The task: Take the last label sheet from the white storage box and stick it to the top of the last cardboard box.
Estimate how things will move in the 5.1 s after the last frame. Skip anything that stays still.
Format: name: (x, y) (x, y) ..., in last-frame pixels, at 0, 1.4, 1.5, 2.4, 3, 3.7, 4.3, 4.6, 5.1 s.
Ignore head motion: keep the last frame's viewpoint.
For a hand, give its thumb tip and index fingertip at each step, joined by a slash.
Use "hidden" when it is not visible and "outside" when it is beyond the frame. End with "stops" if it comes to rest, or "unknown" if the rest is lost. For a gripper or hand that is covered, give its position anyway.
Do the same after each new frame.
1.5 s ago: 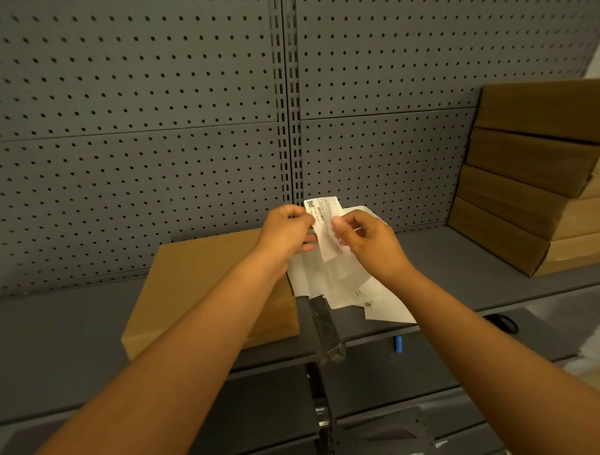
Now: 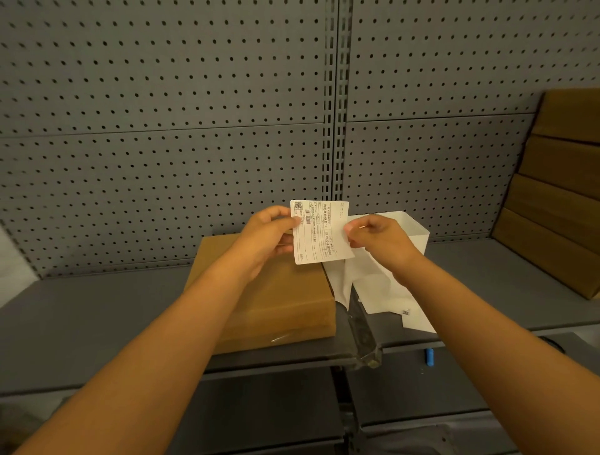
white printed shipping label: (322, 232) (256, 238) (257, 244) (261, 260) stops
left hand: (297, 219)/(303, 219) (224, 232)/(223, 231) (226, 239)/(226, 237) (235, 256)/(233, 256) (236, 257)/(232, 257) (246, 253)/(252, 252) (236, 272)/(239, 271) (235, 281)/(240, 270) (239, 279)/(243, 264)
right hand: (346, 223)/(346, 231) (279, 231)/(283, 240) (281, 238)/(285, 247) (284, 251)/(289, 259) (284, 252)/(290, 258) (271, 246)/(267, 248) (272, 271)/(270, 267) (272, 277)/(267, 268) (279, 275)/(274, 265)

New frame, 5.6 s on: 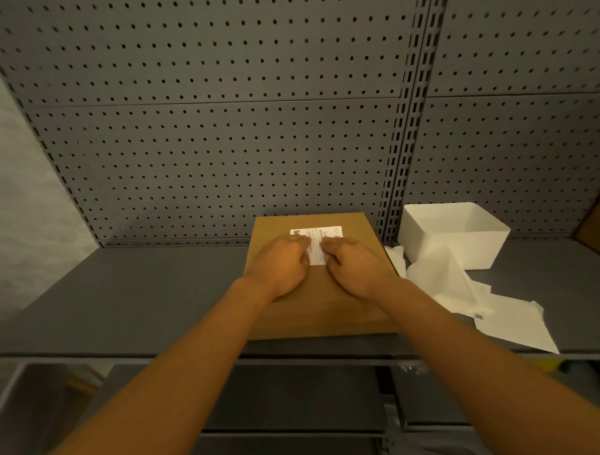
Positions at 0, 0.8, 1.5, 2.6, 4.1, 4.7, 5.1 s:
left hand: (303, 251)/(307, 244) (298, 238)/(301, 233) (287, 242)/(290, 238) (290, 259)/(291, 240) (294, 269)/(295, 256) (308, 245)/(308, 229) (307, 238)/(312, 224)
right hand: (326, 253)/(322, 248) (326, 237)/(327, 240) (345, 240)/(346, 243) (345, 262)/(341, 245) (352, 266)/(342, 253) (323, 244)/(323, 231) (315, 240)/(311, 229)

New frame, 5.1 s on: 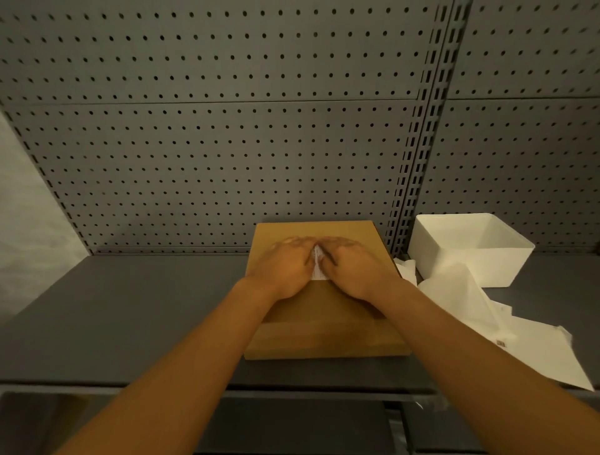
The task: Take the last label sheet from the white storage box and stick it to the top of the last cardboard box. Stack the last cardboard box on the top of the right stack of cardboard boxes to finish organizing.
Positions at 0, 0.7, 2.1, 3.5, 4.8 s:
white printed shipping label: (318, 262) (318, 262) (322, 257) outside hidden
flat brown cardboard box: (322, 290) (322, 290) (320, 281) outside outside
left hand: (313, 253)/(317, 237) (300, 261)/(309, 241) (276, 273)/(260, 271) (579, 81)/(484, 42) outside
right hand: (321, 255)/(316, 242) (329, 262)/(323, 246) (372, 276)/(387, 258) outside unknown

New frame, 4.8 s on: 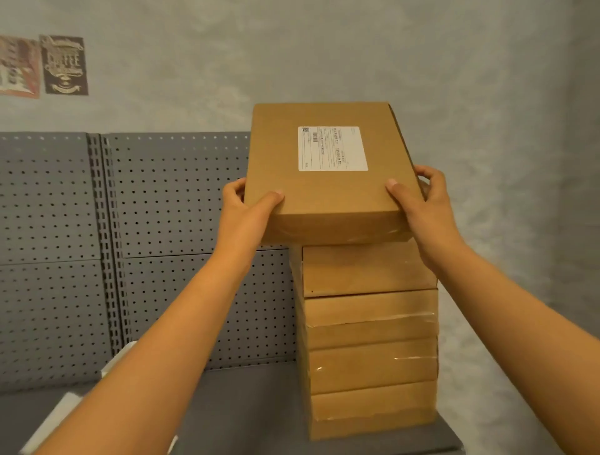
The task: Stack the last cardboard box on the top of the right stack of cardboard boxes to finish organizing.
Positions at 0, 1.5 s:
flat brown cardboard box: (331, 173) (368, 218)
left hand: (277, 187)/(250, 177) (325, 188)/(298, 188)
right hand: (392, 176)/(413, 163) (416, 186)/(413, 190)

